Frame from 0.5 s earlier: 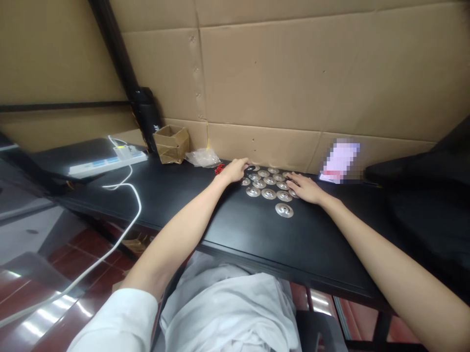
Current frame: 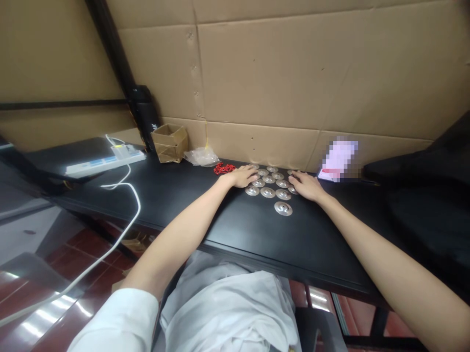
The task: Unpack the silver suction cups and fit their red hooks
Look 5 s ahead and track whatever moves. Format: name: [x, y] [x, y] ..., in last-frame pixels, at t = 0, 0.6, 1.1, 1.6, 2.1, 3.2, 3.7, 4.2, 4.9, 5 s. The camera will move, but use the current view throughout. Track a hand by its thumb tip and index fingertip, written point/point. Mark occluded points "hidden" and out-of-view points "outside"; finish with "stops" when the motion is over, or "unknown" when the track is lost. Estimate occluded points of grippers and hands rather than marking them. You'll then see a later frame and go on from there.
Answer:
left hand: [256, 176]/[258, 170] [264, 178]/[258, 169] [270, 179]/[262, 173] [270, 181]/[268, 178] [271, 182]/[272, 179] [282, 189]/[285, 183] [283, 194]/[289, 181] [284, 193]/[288, 184] [289, 195]/[295, 192] [289, 195]/[294, 192]
right hand: [290, 176]/[291, 172] [280, 179]/[283, 173] [276, 183]/[277, 174] [274, 188]/[276, 174] [281, 179]/[277, 174] [294, 175]/[288, 170] [288, 178]/[285, 173] [292, 176]/[293, 172] [290, 176]/[290, 174] [290, 176]/[289, 174]

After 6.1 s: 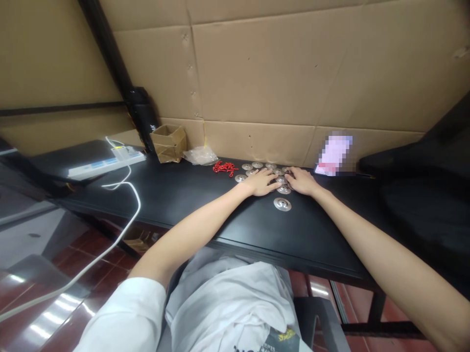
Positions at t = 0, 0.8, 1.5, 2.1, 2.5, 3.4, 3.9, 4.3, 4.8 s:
right hand: [286, 174]/[285, 170] [296, 162]/[297, 156] [318, 155]/[308, 159] [315, 154]/[305, 162] unknown

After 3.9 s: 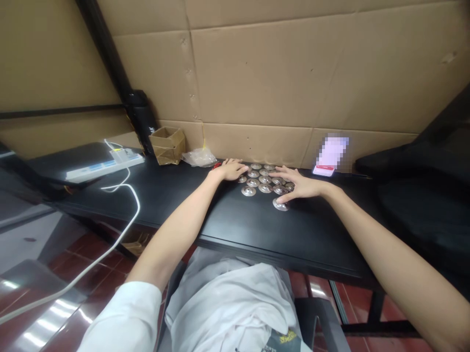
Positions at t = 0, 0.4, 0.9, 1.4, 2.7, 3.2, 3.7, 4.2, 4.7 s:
left hand: [248, 168]/[247, 169] [262, 172]/[262, 170] [269, 175]/[268, 176] [272, 175]/[270, 173] [271, 173]/[270, 175] [272, 170]/[269, 178] stops
right hand: [277, 201]/[268, 176] [278, 176]/[274, 163] [279, 172]/[277, 162] [279, 171]/[276, 164] [279, 169]/[275, 171] [280, 166]/[279, 183] [279, 167]/[278, 182] stops

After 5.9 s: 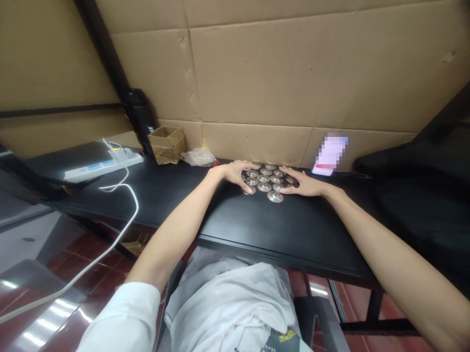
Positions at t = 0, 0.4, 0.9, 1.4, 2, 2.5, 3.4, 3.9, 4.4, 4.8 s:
silver suction cup: [264, 187] [264, 187] [264, 187] [264, 187] [262, 186] [266, 186] [269, 184] [273, 180] [272, 173] [273, 171]
small red hook: hidden hidden [232, 167] [227, 152] hidden hidden [251, 162] [250, 168] [259, 167] [265, 163]
left hand: [250, 194]/[260, 168] [248, 170]/[245, 162] [230, 171]/[232, 167] [224, 153]/[224, 154] [235, 154]/[233, 158] [238, 155]/[236, 158] [252, 162]/[254, 162] [251, 169]/[254, 166] [259, 167]/[262, 167] [266, 162]/[265, 164]
right hand: [279, 191]/[279, 167] [274, 198]/[268, 168] [280, 178]/[278, 170] [279, 179]/[276, 170] [260, 192]/[258, 185] [261, 188]/[268, 186] [262, 188]/[269, 183] [264, 185]/[264, 183] [267, 170]/[268, 171] [275, 164]/[271, 169]

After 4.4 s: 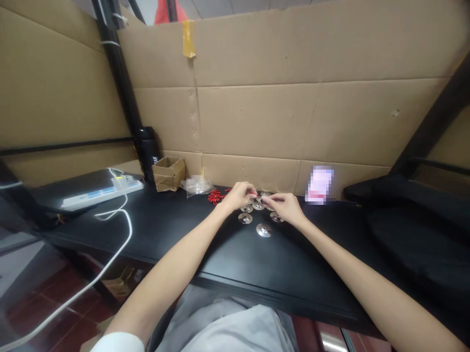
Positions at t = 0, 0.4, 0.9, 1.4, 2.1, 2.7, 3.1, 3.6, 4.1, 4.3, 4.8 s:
silver suction cup: [267, 201] [268, 200] [267, 195] [267, 195] [267, 195] [269, 195] [268, 195] [270, 198] [265, 199] [265, 199] [261, 215]
small red hook: [255, 196] [260, 192] [262, 196] [263, 197] [264, 197] hidden hidden hidden hidden hidden hidden
left hand: [255, 196]/[257, 196] [260, 192]/[260, 193] [265, 197]/[266, 196] [264, 196]/[265, 196] [265, 195]/[266, 196] [266, 193]/[269, 194] [264, 194]/[262, 188] [265, 193]/[265, 184] [271, 203]/[266, 181] [272, 207]/[268, 184] [248, 210]/[255, 191]
right hand: [262, 199]/[263, 200] [269, 193]/[266, 198] [271, 188]/[267, 192] [269, 188]/[267, 192] [267, 190]/[267, 192] [271, 187]/[268, 190] [270, 192]/[268, 191] [270, 190]/[270, 194] [267, 194]/[269, 195] [268, 193]/[270, 195] [259, 209]/[263, 212]

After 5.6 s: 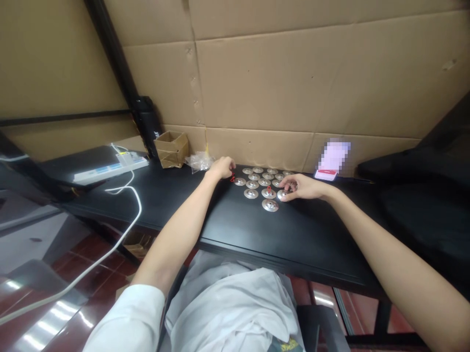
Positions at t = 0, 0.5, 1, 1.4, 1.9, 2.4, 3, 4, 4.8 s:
silver suction cup: [283, 195] [284, 185] [280, 182] [278, 172] [274, 171] [273, 168] [272, 168] [273, 168] [277, 171]
small red hook: hidden [234, 172] [240, 163] [271, 171] [266, 168] [270, 165] [269, 165] [270, 165] [274, 168]
left hand: [229, 174]/[236, 170] [232, 176]/[234, 175] [242, 164]/[243, 162] [274, 174]/[274, 173] [271, 170]/[272, 170] [272, 168]/[273, 167] [272, 166]/[261, 161] [272, 167]/[273, 167] [274, 170]/[275, 160]
right hand: [280, 200]/[279, 190] [276, 191]/[280, 185] [278, 182]/[278, 185] [277, 166]/[277, 171] [274, 166]/[273, 167] [271, 170]/[274, 165] [272, 171]/[274, 164] [272, 169]/[274, 163] [276, 165]/[278, 168]

